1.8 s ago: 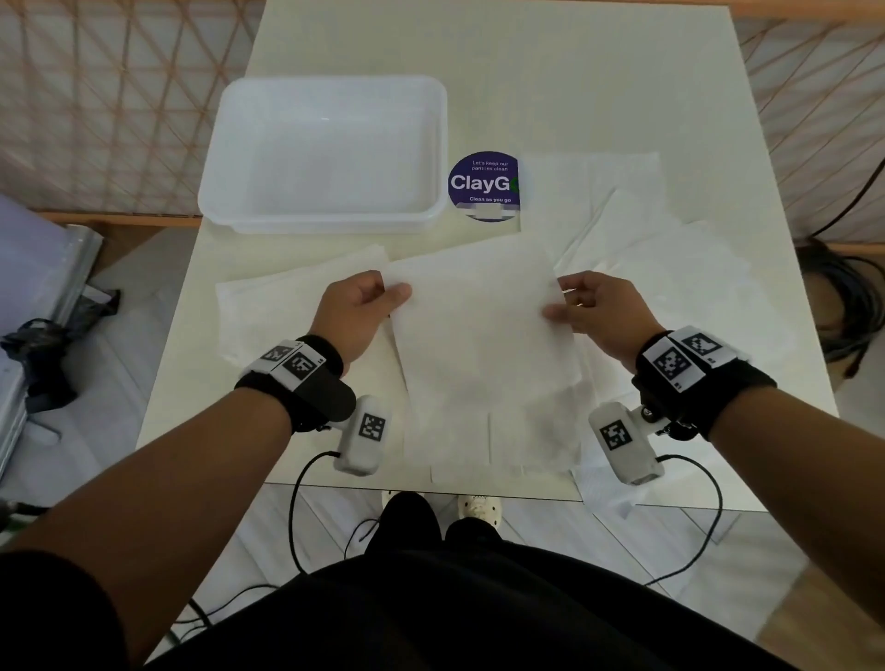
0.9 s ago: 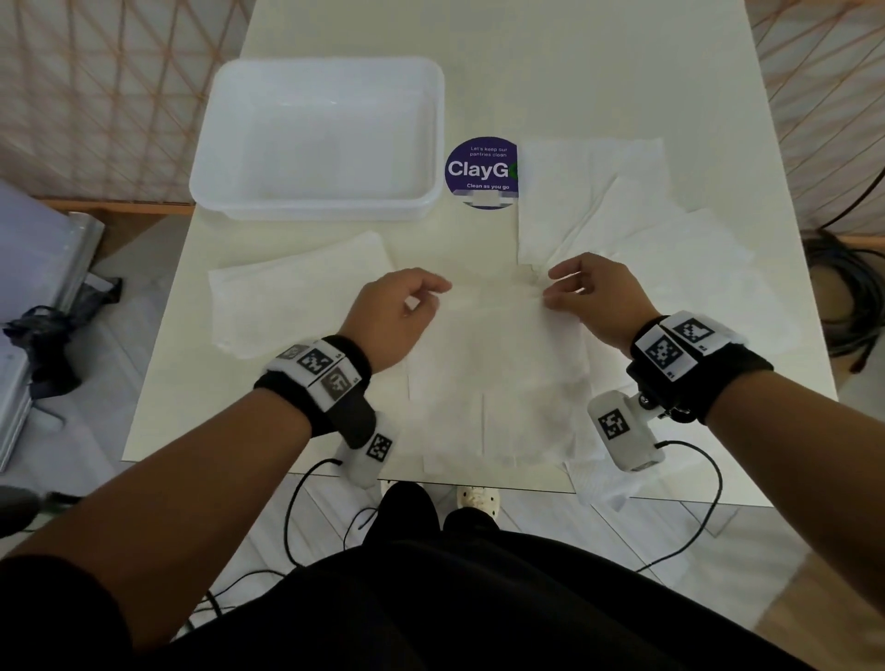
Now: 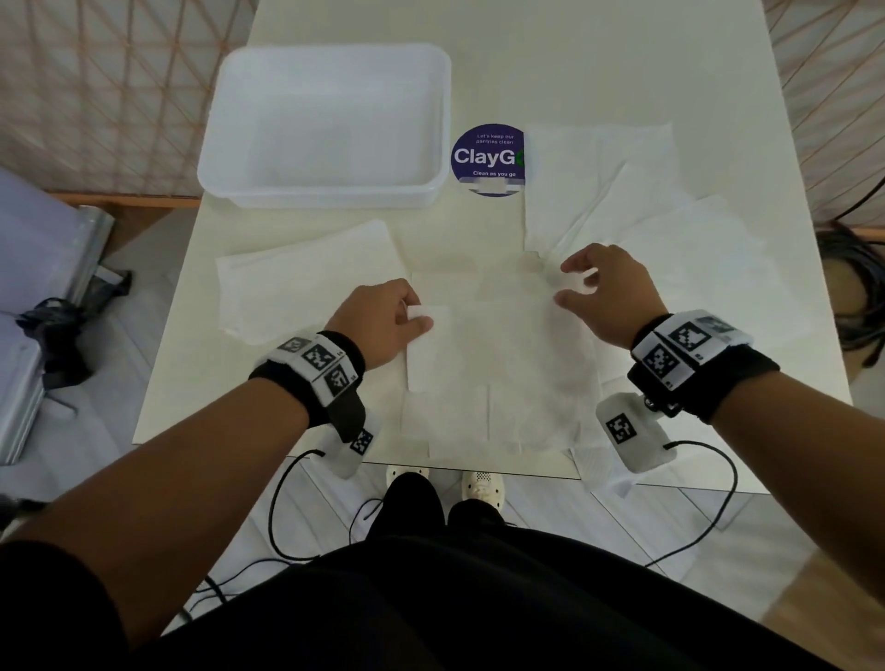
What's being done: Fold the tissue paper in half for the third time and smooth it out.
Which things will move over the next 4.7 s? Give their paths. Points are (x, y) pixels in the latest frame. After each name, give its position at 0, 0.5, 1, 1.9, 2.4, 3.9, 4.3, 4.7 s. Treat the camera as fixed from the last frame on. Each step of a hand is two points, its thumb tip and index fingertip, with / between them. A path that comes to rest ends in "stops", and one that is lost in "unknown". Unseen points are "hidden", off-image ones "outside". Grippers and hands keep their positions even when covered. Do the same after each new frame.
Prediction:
white tissue sheet: (495, 368) (488, 369) (488, 369) (493, 346) (339, 273) (293, 286) stops
white tissue sheet: hidden hidden hidden hidden (477, 358) (492, 301) (496, 316) (489, 316)
left hand: (429, 317)/(414, 308) (482, 366)/(471, 307) (441, 374)/(426, 309) (473, 290)/(463, 300) (338, 238)/(334, 246) (424, 315)/(422, 292) (445, 283)/(406, 218) (423, 331)/(434, 307)
right hand: (560, 292)/(564, 269) (494, 361)/(505, 301) (522, 337)/(531, 291) (542, 222)/(519, 253) (470, 305)/(480, 264) (563, 243)/(562, 252) (574, 267)/(567, 254) (543, 327)/(543, 291)

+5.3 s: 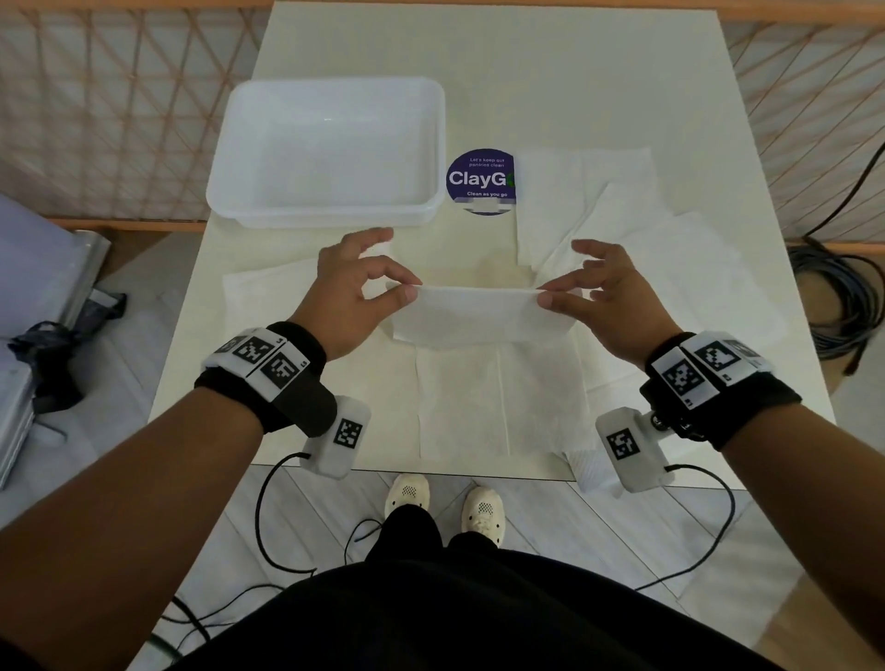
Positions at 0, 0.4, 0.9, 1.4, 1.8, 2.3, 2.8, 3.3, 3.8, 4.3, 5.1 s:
white tissue sheet: (480, 313) (478, 347) (485, 379) (485, 379) (485, 379) (481, 381) (450, 351) (332, 282) (336, 284) (303, 296) (303, 296)
white tissue sheet: (498, 392) (498, 392) (498, 392) (498, 392) (498, 392) (498, 392) (498, 392) (498, 392) (406, 346) (400, 323) (460, 358)
left hand: (413, 288)/(418, 285) (407, 305)/(409, 302) (418, 340)/(409, 327) (471, 402)/(468, 338) (433, 394)/(423, 334) (446, 382)/(445, 317) (441, 317)/(441, 322) (324, 253)/(323, 261) (335, 279)/(320, 254) (444, 320)/(426, 293) (402, 347)/(372, 288)
right hand: (539, 294)/(540, 286) (544, 303)/(546, 310) (532, 337)/(543, 301) (502, 408)/(512, 336) (518, 388)/(523, 333) (511, 364)/(520, 337) (509, 268)/(488, 298) (466, 318)/(465, 284) (458, 308)/(461, 293) (472, 275)/(475, 261) (528, 311)/(549, 289)

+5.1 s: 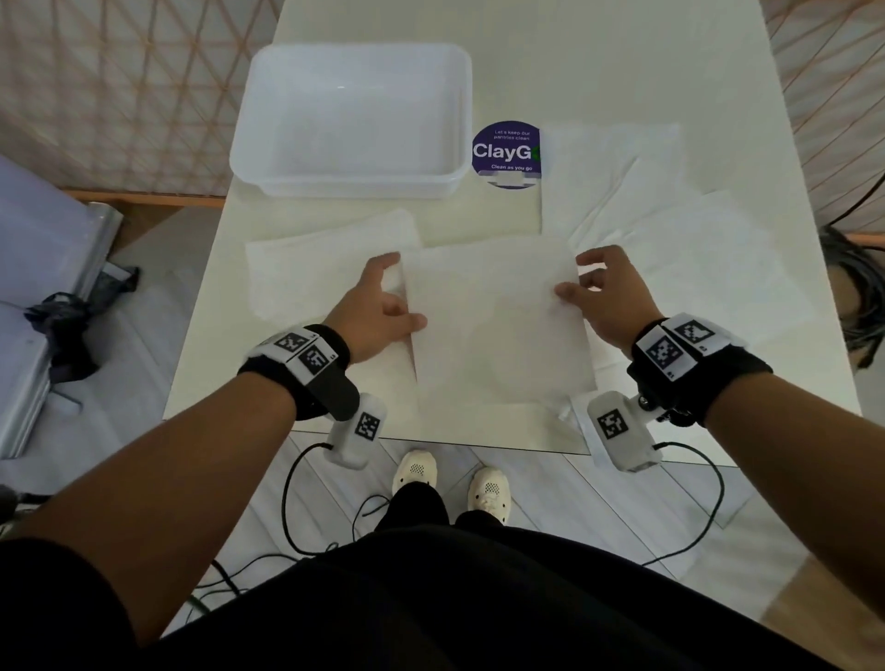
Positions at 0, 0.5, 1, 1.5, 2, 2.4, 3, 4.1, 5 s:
white tissue sheet: (495, 321) (496, 305) (498, 287) (489, 319) (484, 357) (484, 357) (484, 357) (473, 331) (357, 265)
left hand: (425, 317)/(396, 259) (445, 296)/(445, 274) (444, 280)/(443, 259) (433, 283)/(422, 285) (431, 324)/(409, 292) (485, 376)/(475, 316) (447, 378)/(427, 313) (451, 291)/(455, 290) (336, 232)/(334, 233)
right hand: (553, 284)/(575, 263) (548, 295)/(571, 247) (548, 293)/(554, 265) (552, 288)/(560, 305) (530, 326)/(548, 278) (495, 381)/(498, 326) (494, 383)/(502, 314) (592, 310)/(539, 261) (486, 262)/(477, 254)

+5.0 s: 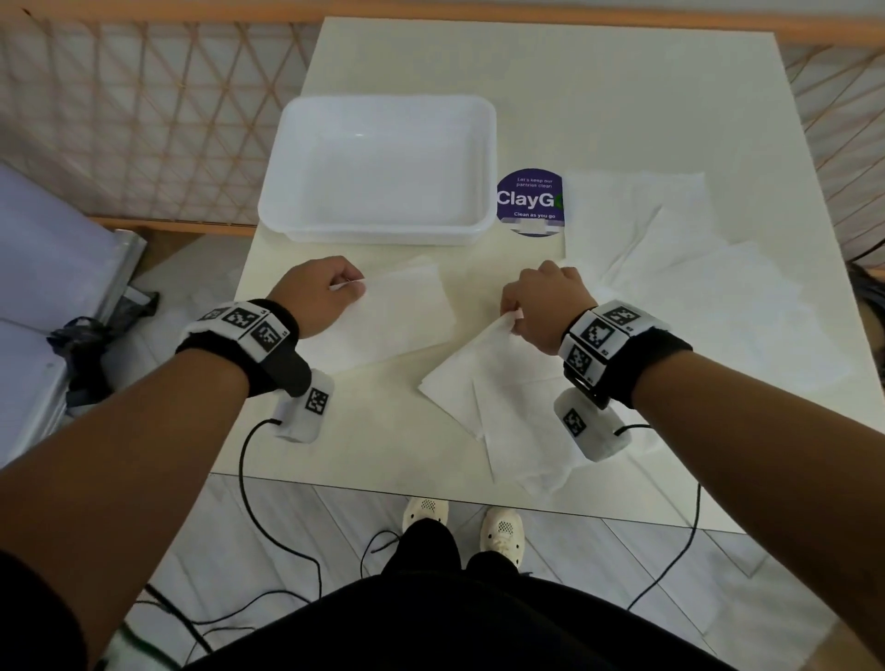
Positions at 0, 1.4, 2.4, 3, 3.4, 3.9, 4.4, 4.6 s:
white tissue sheet: (380, 315) (356, 318) stops
white tissue sheet: (539, 387) (556, 367) (573, 409) (554, 416) (554, 416) (559, 401) (569, 401) (554, 377)
left hand: (361, 282)/(358, 282) (503, 326)/(494, 311) (536, 417)/(523, 406) (529, 439)/(516, 374) (504, 445)/(485, 372) (544, 406)/(520, 347) (562, 360)/(559, 358) (533, 333)/(530, 337)
right hand: (511, 314)/(501, 304) (607, 345)/(625, 327) (694, 393)/(627, 373) (582, 446)/(590, 374) (590, 447)/(600, 372) (600, 385)/(608, 350) (598, 355)/(612, 354) (594, 296)/(590, 322)

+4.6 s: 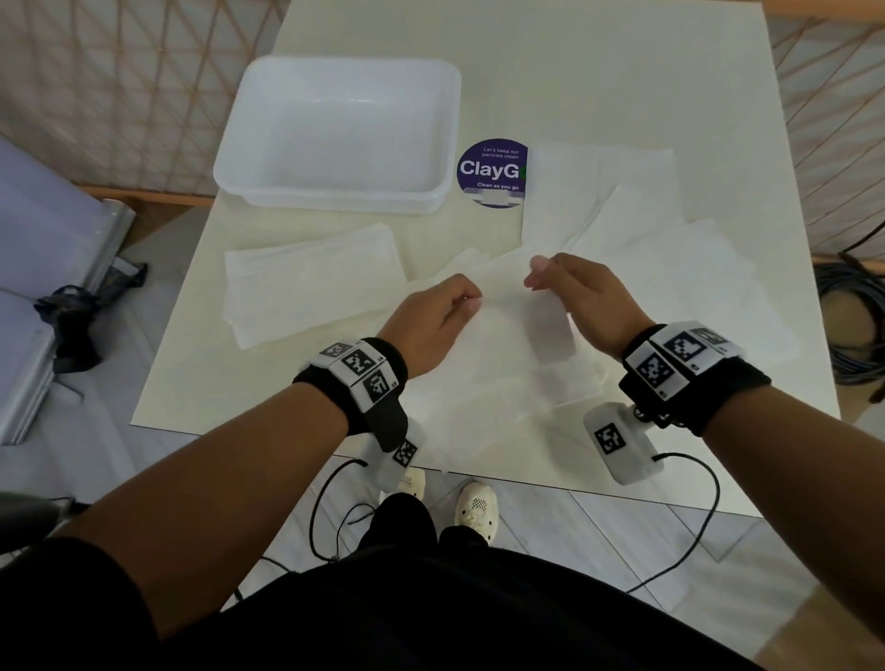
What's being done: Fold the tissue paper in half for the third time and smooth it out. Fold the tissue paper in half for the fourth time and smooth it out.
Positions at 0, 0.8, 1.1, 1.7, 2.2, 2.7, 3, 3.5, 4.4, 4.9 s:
white tissue sheet: (498, 346) (353, 279) (351, 278) (310, 282) (310, 282) (310, 282) (310, 282) (310, 282) (310, 282) hidden
white tissue sheet: hidden (475, 358) (471, 351) (485, 339) (493, 315) (502, 345) (502, 345) (502, 345) (505, 332) (383, 273)
left hand: (474, 299)/(473, 304) (334, 257)/(324, 242) (334, 258)/(323, 239) (455, 285)/(443, 258) (437, 308)/(439, 275) (492, 332)/(502, 291) (498, 364)/(493, 307) (464, 373)/(449, 303) (499, 285)/(500, 277) (372, 228)/(370, 239)
right hand: (532, 262)/(530, 289) (477, 271)/(476, 260) (476, 266)/(483, 258) (513, 255)/(505, 244) (525, 330)/(519, 328) (518, 331)/(511, 289) (511, 360)/(529, 302) (523, 365)/(555, 300) (533, 273)/(540, 283) (480, 285)/(465, 252)

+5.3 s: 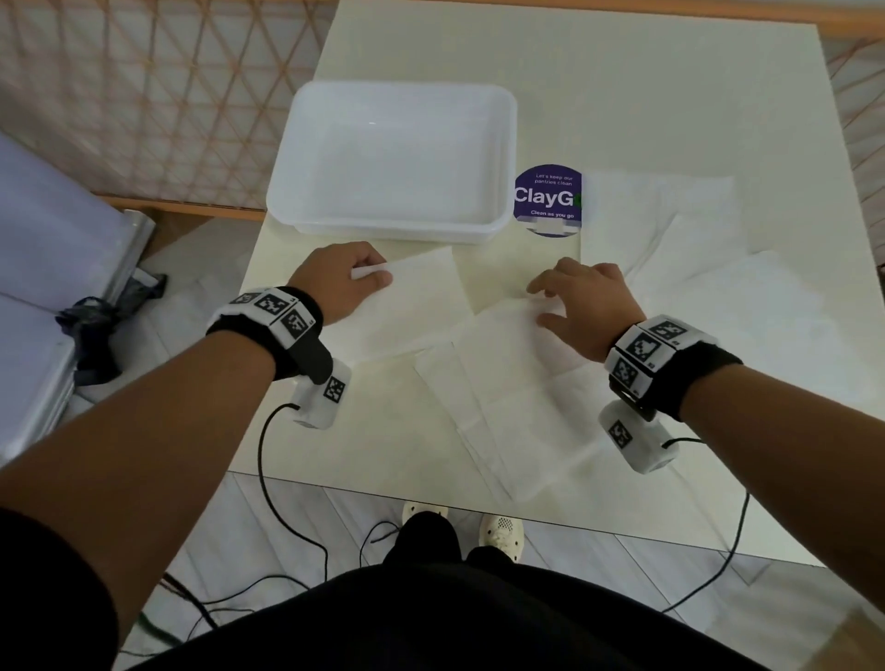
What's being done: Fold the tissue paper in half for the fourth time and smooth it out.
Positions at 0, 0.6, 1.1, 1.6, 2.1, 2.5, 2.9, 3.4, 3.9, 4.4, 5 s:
white tissue sheet: (394, 304) (398, 307) (366, 314) stops
white tissue sheet: (536, 387) (541, 380) (568, 371) (547, 367) (560, 389) (560, 389) (555, 389) (576, 387) (565, 379) (562, 388) (563, 389)
left hand: (390, 275)/(381, 274) (416, 285)/(406, 257) (516, 348)/(505, 338) (468, 347)/(488, 334) (570, 397)/(562, 345) (542, 396)/(532, 338) (515, 363)/(510, 348) (516, 355)/(504, 352) (508, 350)/(496, 349) (513, 353)/(493, 325) (560, 410)/(549, 347)
right hand: (539, 313)/(529, 285) (556, 301)/(550, 298) (632, 283)/(622, 286) (598, 424)/(587, 404) (575, 396)/(575, 345) (585, 407)/(604, 352) (596, 370)/(597, 344) (619, 352)/(627, 338) (626, 364)/(633, 351) (624, 371)/(656, 337) (575, 409)/(591, 349)

